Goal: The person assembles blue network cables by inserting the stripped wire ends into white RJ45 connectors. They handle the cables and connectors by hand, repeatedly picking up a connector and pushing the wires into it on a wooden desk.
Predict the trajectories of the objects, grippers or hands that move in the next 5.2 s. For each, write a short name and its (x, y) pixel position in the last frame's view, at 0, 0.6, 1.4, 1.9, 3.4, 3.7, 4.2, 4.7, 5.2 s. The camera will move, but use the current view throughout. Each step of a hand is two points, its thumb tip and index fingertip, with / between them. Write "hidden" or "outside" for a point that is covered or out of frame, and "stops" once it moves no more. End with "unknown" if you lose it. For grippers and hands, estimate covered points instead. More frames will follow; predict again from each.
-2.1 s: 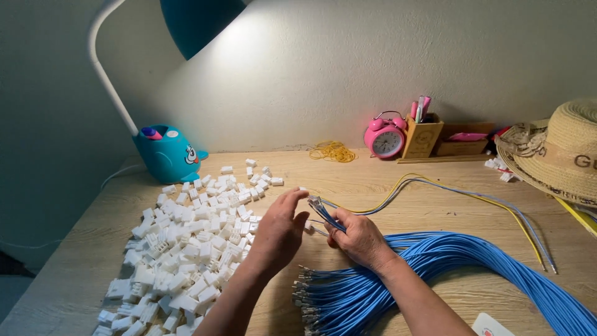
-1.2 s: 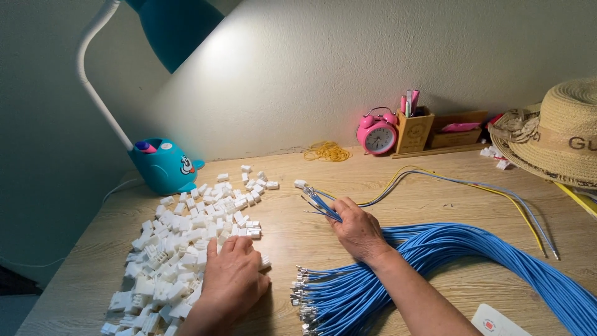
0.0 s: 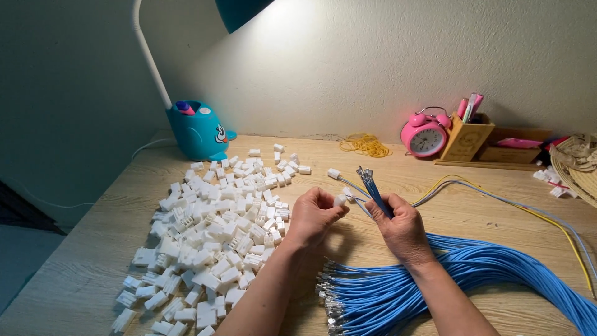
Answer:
small bunch of blue cables: (374, 193) (374, 197) (371, 202) (371, 205) (369, 207) (370, 206) (367, 206) (358, 209) (360, 211)
white plastic connector: (340, 200) (339, 192) (337, 198) (338, 201) (348, 205) (349, 205) (351, 208) (344, 207) (337, 207)
left hand: (345, 211)/(337, 203) (344, 195)/(345, 186) (334, 198)/(340, 189) (334, 200)/(342, 191) (343, 198)/(345, 197) (343, 199)/(345, 198) (345, 201)/(346, 200) (336, 198)/(332, 192) (289, 228)/(285, 210)
right hand: (367, 202)/(370, 204) (367, 203)/(368, 204) (362, 207)/(366, 207) (362, 211)/(367, 210) (361, 212)/(366, 213) (362, 210)/(367, 211) (360, 212)/(367, 216) (350, 215)/(354, 210) (355, 214)/(357, 210)

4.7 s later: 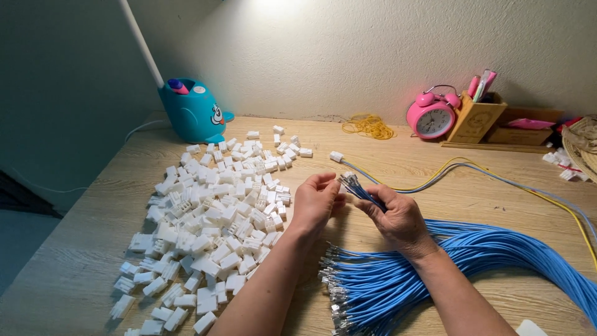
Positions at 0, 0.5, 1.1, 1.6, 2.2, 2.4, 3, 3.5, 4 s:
small bunch of blue cables: (362, 193) (364, 195) (367, 194) (367, 190) (376, 181) (383, 182) (387, 181) (385, 184) (384, 184)
white plastic connector: (347, 191) (340, 191) (341, 190) (341, 190) (349, 178) stops
left hand: (339, 182)/(335, 176) (290, 213)/(286, 195) (286, 195)/(286, 192) (298, 193)/(300, 187) (338, 182)/(341, 174) (334, 183)/(340, 175) (331, 179)/(338, 175) (334, 183)/(340, 178) (335, 185)/(338, 172)
right hand: (354, 199)/(358, 194) (359, 198)/(361, 195) (361, 198)/(361, 196) (365, 195)/(364, 193) (371, 192)/(370, 198) (364, 189)/(370, 194) (371, 183)/(375, 192) (367, 189)/(372, 195) (364, 190)/(371, 193)

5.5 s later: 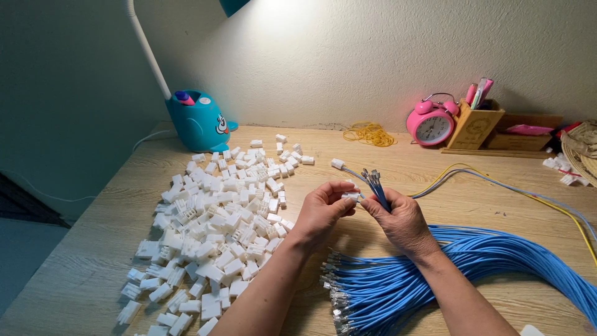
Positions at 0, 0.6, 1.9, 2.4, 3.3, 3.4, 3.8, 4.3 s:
white plastic connector: (351, 197) (336, 202) (334, 203) (336, 203) hidden hidden hidden hidden
left hand: (354, 200)/(353, 185) (323, 189)/(326, 171) (291, 215)/(290, 205) (311, 222)/(307, 201) (342, 205)/(347, 195) (340, 206)/(343, 197) (355, 186)/(358, 178) (332, 204)/(338, 189)
right hand: (363, 197)/(369, 202) (374, 192)/(375, 188) (370, 194)/(368, 202) (371, 193)/(369, 201) (373, 191)/(371, 198) (371, 192)/(371, 198) (363, 195)/(367, 211) (364, 202)/(370, 207)

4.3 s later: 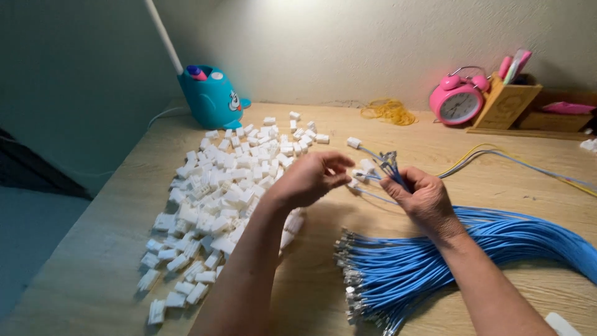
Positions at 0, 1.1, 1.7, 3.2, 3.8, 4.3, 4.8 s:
small bunch of blue cables: (396, 176) (393, 181) (374, 193) (383, 181) (383, 184) (384, 186) (384, 189)
left hand: (348, 182)/(354, 166) (359, 185)/(361, 182) (299, 189)/(305, 181) (340, 177)/(344, 165) (343, 182)/(345, 168) stops
right hand: (381, 181)/(387, 185) (374, 179)/(380, 190) (366, 195)/(370, 196) (373, 180)/(373, 188) (370, 186)/(375, 192) (371, 190)/(380, 195) (372, 193)/(382, 198)

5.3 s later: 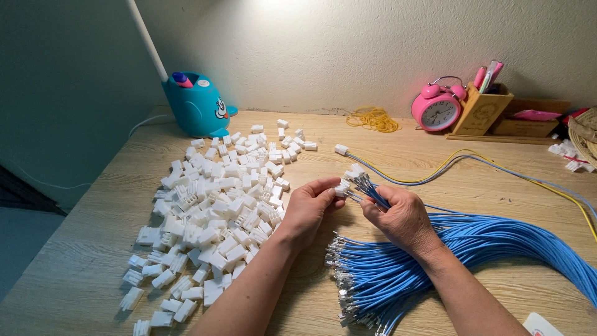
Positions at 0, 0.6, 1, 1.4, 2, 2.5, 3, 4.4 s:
white plastic connector: (340, 190) (342, 191) (342, 190) (342, 189) (350, 196) (351, 196) hidden hidden
left hand: (334, 190)/(339, 179) (338, 190)/(339, 176) (339, 190)/(338, 177) (338, 190)/(340, 178) (347, 195)/(348, 182) (350, 195)/(349, 182) (345, 186)/(342, 176) (352, 194)/(351, 188)
right hand: (363, 201)/(371, 205) (364, 202)/(369, 205) (363, 200)/(369, 204) (363, 201)/(370, 204) (363, 201)/(369, 204) (362, 200)/(364, 204) (358, 197)/(362, 195) (370, 194)/(370, 203)

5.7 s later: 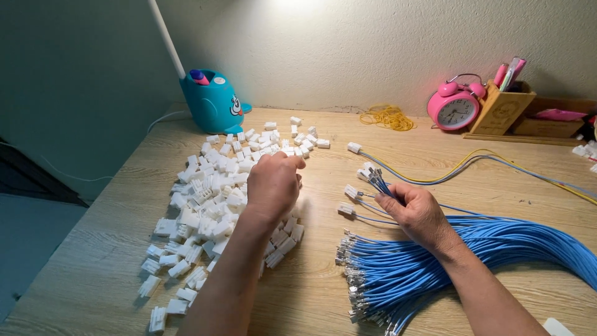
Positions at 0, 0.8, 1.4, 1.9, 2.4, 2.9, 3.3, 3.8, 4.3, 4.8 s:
small bunch of blue cables: (383, 188) (386, 201) (396, 184) (394, 190) stops
white plastic connector: hidden hidden (355, 181) (356, 182) (360, 184) (361, 182) (362, 183) (362, 183) (366, 187) (366, 188)
left hand: (295, 178)/(299, 167) (296, 183)/(296, 183) (348, 175)/(352, 170) (350, 178)/(351, 175) (354, 180)/(355, 175) (356, 179)/(353, 177) (357, 180)/(357, 180) (359, 180)/(353, 176) (363, 185)/(356, 180) (365, 186)/(358, 181)
right hand: (381, 196)/(383, 206) (373, 206)/(376, 206) (388, 191)/(389, 201) (382, 195)/(386, 203) stops

